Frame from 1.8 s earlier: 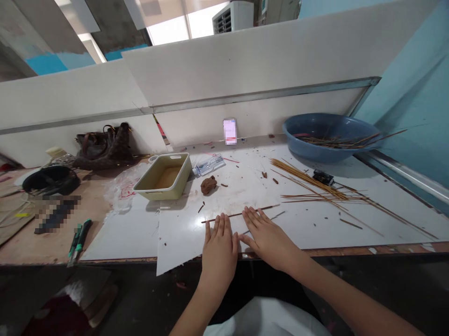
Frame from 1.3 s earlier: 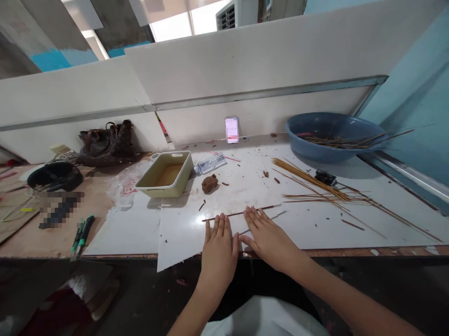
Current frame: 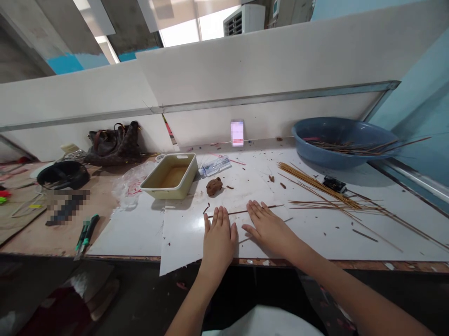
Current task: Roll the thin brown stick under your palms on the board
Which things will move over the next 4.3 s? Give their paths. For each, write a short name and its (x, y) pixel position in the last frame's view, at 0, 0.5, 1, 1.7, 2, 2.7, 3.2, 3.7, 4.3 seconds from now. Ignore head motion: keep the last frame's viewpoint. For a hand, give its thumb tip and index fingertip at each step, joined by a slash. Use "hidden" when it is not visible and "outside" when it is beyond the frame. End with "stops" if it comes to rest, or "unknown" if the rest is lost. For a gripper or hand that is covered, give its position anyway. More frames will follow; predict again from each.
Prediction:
left hand: (232, 225)/(227, 211) (231, 233)/(228, 216) (231, 228)/(225, 212) (230, 229)/(226, 213) (230, 232)/(226, 215) (230, 232)/(226, 215) (231, 234)/(227, 216) stops
right hand: (242, 228)/(245, 206) (246, 235)/(248, 212) (259, 219)/(260, 198) (255, 226)/(257, 202) (257, 230)/(259, 204) (256, 230)/(259, 206) stops

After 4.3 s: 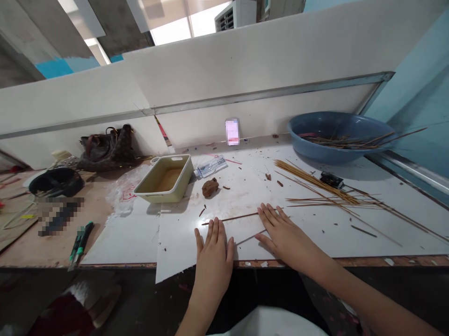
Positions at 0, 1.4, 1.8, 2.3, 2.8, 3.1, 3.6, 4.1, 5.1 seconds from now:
left hand: (228, 238)/(224, 220) (236, 234)/(231, 216) (235, 242)/(231, 222) (234, 242)/(228, 223) (234, 242)/(229, 222) (231, 225)/(226, 209) (230, 223)/(224, 210) (230, 232)/(225, 215) (228, 238)/(224, 221)
right hand: (256, 234)/(257, 207) (249, 240)/(252, 212) (252, 249)/(253, 217) (252, 248)/(254, 217) (251, 246)/(254, 216) (247, 226)/(249, 201) (248, 224)/(250, 201) (251, 233)/(253, 204) (254, 236)/(256, 212)

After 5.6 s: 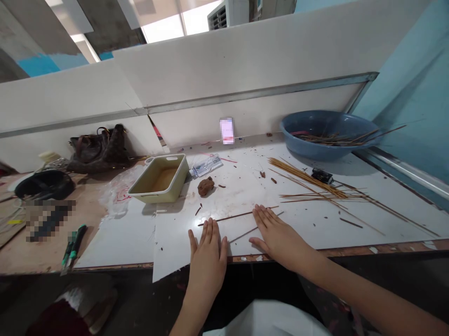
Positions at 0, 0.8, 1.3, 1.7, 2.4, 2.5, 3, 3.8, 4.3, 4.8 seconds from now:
left hand: (222, 237)/(218, 220) (220, 221)/(214, 209) (220, 223)/(215, 209) (219, 232)/(215, 216) (218, 227)/(216, 212) (218, 225)/(215, 211) (219, 224)/(213, 211) (238, 234)/(236, 216) (238, 237)/(234, 217) (236, 231)/(230, 214)
right hand: (249, 237)/(252, 209) (243, 221)/(250, 198) (247, 224)/(249, 199) (249, 233)/(253, 206) (248, 224)/(249, 198) (247, 222)/(249, 197) (248, 223)/(249, 197) (236, 244)/(237, 215) (240, 244)/(240, 216) (239, 237)/(240, 210)

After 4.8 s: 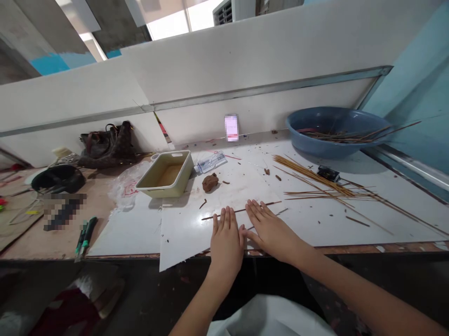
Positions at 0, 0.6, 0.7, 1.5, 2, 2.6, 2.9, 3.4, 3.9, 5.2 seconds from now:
left hand: (239, 225)/(234, 209) (236, 223)/(231, 208) (235, 230)/(233, 212) (232, 217)/(226, 204) (229, 224)/(223, 208) (227, 223)/(220, 209) (229, 233)/(222, 216) (226, 223)/(219, 209) (224, 220)/(219, 206) (223, 226)/(217, 212)
right hand: (242, 231)/(244, 206) (243, 228)/(245, 205) (246, 234)/(246, 210) (242, 220)/(248, 199) (247, 225)/(250, 202) (247, 222)/(251, 200) (253, 232)/(255, 207) (251, 221)/(253, 199) (251, 218)/(253, 197) (258, 229)/(258, 201)

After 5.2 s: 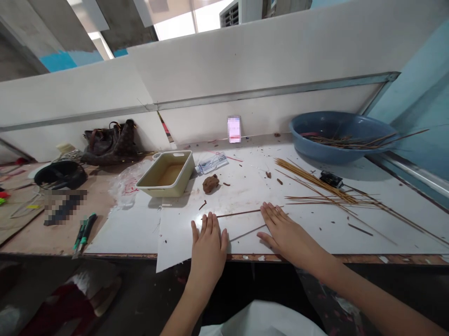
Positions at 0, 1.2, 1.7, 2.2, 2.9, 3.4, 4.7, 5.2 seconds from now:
left hand: (222, 228)/(217, 214) (219, 234)/(217, 219) (208, 237)/(204, 222) (233, 230)/(232, 212) (244, 237)/(245, 215) (240, 230)/(237, 213) (229, 221)/(224, 207) (225, 222)/(220, 208)
right hand: (258, 233)/(258, 204) (259, 229)/(260, 204) (260, 233)/(261, 204) (259, 234)/(261, 207) (244, 239)/(247, 212) (246, 237)/(249, 210) (245, 225)/(250, 202) (246, 224)/(251, 201)

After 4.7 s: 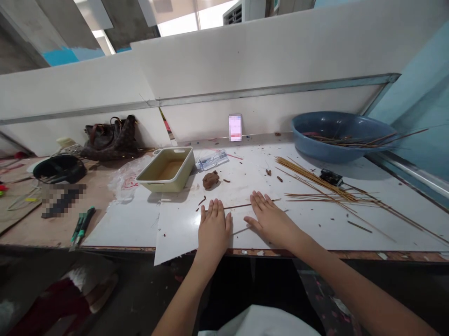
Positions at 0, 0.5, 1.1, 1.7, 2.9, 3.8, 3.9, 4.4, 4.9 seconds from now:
left hand: (228, 217)/(223, 203) (224, 218)/(220, 204) (223, 215)/(217, 202) (223, 221)/(217, 207) (220, 231)/(215, 213) (220, 216)/(213, 202) (219, 225)/(214, 208) (216, 220)/(213, 205) (217, 215)/(212, 202)
right hand: (244, 221)/(250, 199) (245, 221)/(251, 198) (246, 219)/(252, 197) (249, 223)/(254, 199) (255, 233)/(258, 204) (255, 218)/(257, 194) (258, 227)/(260, 201) (257, 222)/(261, 199) (257, 216)/(259, 193)

